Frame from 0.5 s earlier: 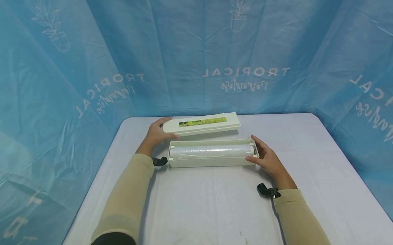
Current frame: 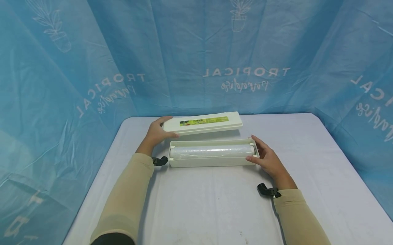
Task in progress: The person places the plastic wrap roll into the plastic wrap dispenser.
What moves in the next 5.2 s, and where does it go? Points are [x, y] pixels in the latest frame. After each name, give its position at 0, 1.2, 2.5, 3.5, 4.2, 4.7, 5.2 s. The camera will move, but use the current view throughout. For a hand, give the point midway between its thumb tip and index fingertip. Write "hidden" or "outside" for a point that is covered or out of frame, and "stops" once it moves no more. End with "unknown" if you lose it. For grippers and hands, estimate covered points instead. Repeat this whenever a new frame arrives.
white dispenser lid with green label: [203, 123] [204, 123] [207, 126] [209, 130] [209, 132] [211, 135] [212, 138]
left hand: [173, 125] [173, 126] [173, 127] [175, 131] [175, 134] [176, 137] [176, 139]

